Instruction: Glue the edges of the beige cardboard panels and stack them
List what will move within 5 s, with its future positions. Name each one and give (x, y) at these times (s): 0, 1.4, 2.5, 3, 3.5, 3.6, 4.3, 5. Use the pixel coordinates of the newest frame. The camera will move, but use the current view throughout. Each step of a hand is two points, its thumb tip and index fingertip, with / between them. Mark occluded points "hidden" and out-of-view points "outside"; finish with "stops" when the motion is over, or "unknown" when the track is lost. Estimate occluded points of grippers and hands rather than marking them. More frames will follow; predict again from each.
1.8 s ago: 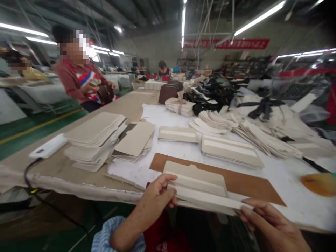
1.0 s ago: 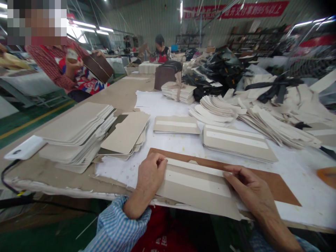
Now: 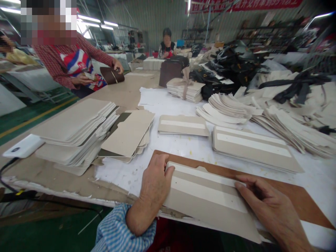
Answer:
beige cardboard panel: (206, 197) (205, 192) (209, 197) (205, 197) (202, 196) (205, 197) (205, 208) (308, 177)
narrow white strip: (203, 174) (208, 172) (212, 180) (206, 177) (202, 175) (205, 178) (207, 186) (308, 151)
left hand: (168, 167)/(169, 160) (170, 164)/(171, 166) (181, 175)/(183, 178) unknown
right hand: (237, 184)/(236, 180) (236, 182)/(236, 186) (233, 189)/(221, 183) unknown

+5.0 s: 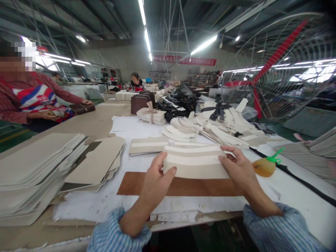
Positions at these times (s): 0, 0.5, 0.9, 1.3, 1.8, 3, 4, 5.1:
beige cardboard panel: (195, 162) (198, 151) (189, 156) stops
beige cardboard panel: (148, 145) (148, 145) (148, 145) (148, 145) (144, 146) (168, 198) (167, 195) (168, 202)
glue bottle with green nozzle: (264, 167) (264, 167) (264, 167) (264, 167) (264, 167) (264, 167) (264, 165) (163, 173)
left hand: (173, 167)/(167, 152) (185, 159)/(179, 144) (167, 165)/(158, 151) (133, 168)/(130, 161) (129, 169)/(127, 162) (164, 204)/(163, 194) (163, 202)/(163, 192) (167, 207)/(164, 200)
right hand: (219, 156)/(220, 149) (217, 149)/(216, 146) (193, 148)/(191, 146) (156, 154)/(156, 153) (157, 150)/(159, 151) (184, 221)/(170, 214) (263, 160)/(271, 163) (157, 180)/(162, 170)

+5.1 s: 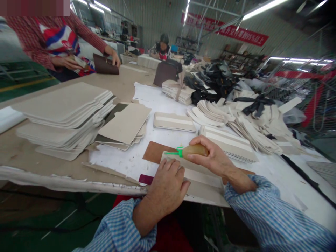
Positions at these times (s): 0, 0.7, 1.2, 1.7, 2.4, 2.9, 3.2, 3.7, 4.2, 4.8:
glue bottle with green nozzle: (194, 151) (191, 148) (191, 148) (198, 148) (195, 148) (205, 150) (206, 149) (219, 153) (237, 159) (259, 170)
right hand: (187, 156)/(191, 148) (182, 152)/(186, 149) (183, 151)/(185, 149) (189, 152)/(191, 149) (189, 151)/(187, 148) (198, 153)/(199, 150) (199, 154)/(199, 150) (210, 156)/(211, 152) (228, 162)/(229, 158) (249, 170)/(252, 167)

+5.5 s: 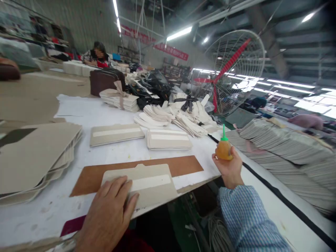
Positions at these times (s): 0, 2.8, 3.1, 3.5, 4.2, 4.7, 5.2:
glue bottle with green nozzle: (224, 149) hidden (213, 148) stops
narrow white strip: hidden (197, 123) (168, 161) (134, 196) (141, 172) (143, 173) (144, 174)
left hand: (135, 193)/(134, 183) (133, 197)/(132, 185) (122, 198)/(121, 179) (110, 188)/(119, 189) (110, 173)/(107, 178) (107, 178)/(107, 173) (108, 180)/(104, 171)
right hand: (230, 144)/(225, 146) (199, 115)/(198, 117) (173, 156)/(168, 153) (168, 187)/(161, 189) (165, 165)/(169, 166) (166, 168)/(170, 167) (168, 169)/(172, 169)

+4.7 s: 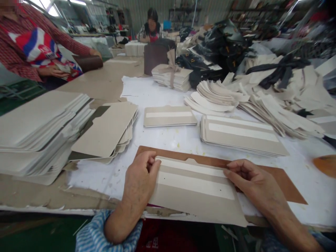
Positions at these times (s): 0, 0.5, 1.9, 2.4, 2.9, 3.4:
left hand: (156, 161)/(156, 156) (156, 163)/(153, 152) (159, 161)/(158, 161) (159, 160)/(159, 161) (174, 174)/(171, 163) (180, 180)/(175, 167)
right hand: (224, 170)/(227, 169) (226, 172)/(229, 171) (225, 168)/(226, 169) (225, 169)/(225, 173) (236, 177)/(227, 173) (198, 179)/(195, 170)

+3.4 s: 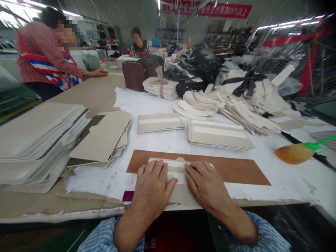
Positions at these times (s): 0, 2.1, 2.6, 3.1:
beige cardboard panel: (180, 180) (182, 174) (178, 179) (203, 176)
narrow white strip: (178, 164) (182, 164) (177, 163) (204, 154)
left hand: (172, 178)/(168, 166) (152, 184)/(147, 168) unknown

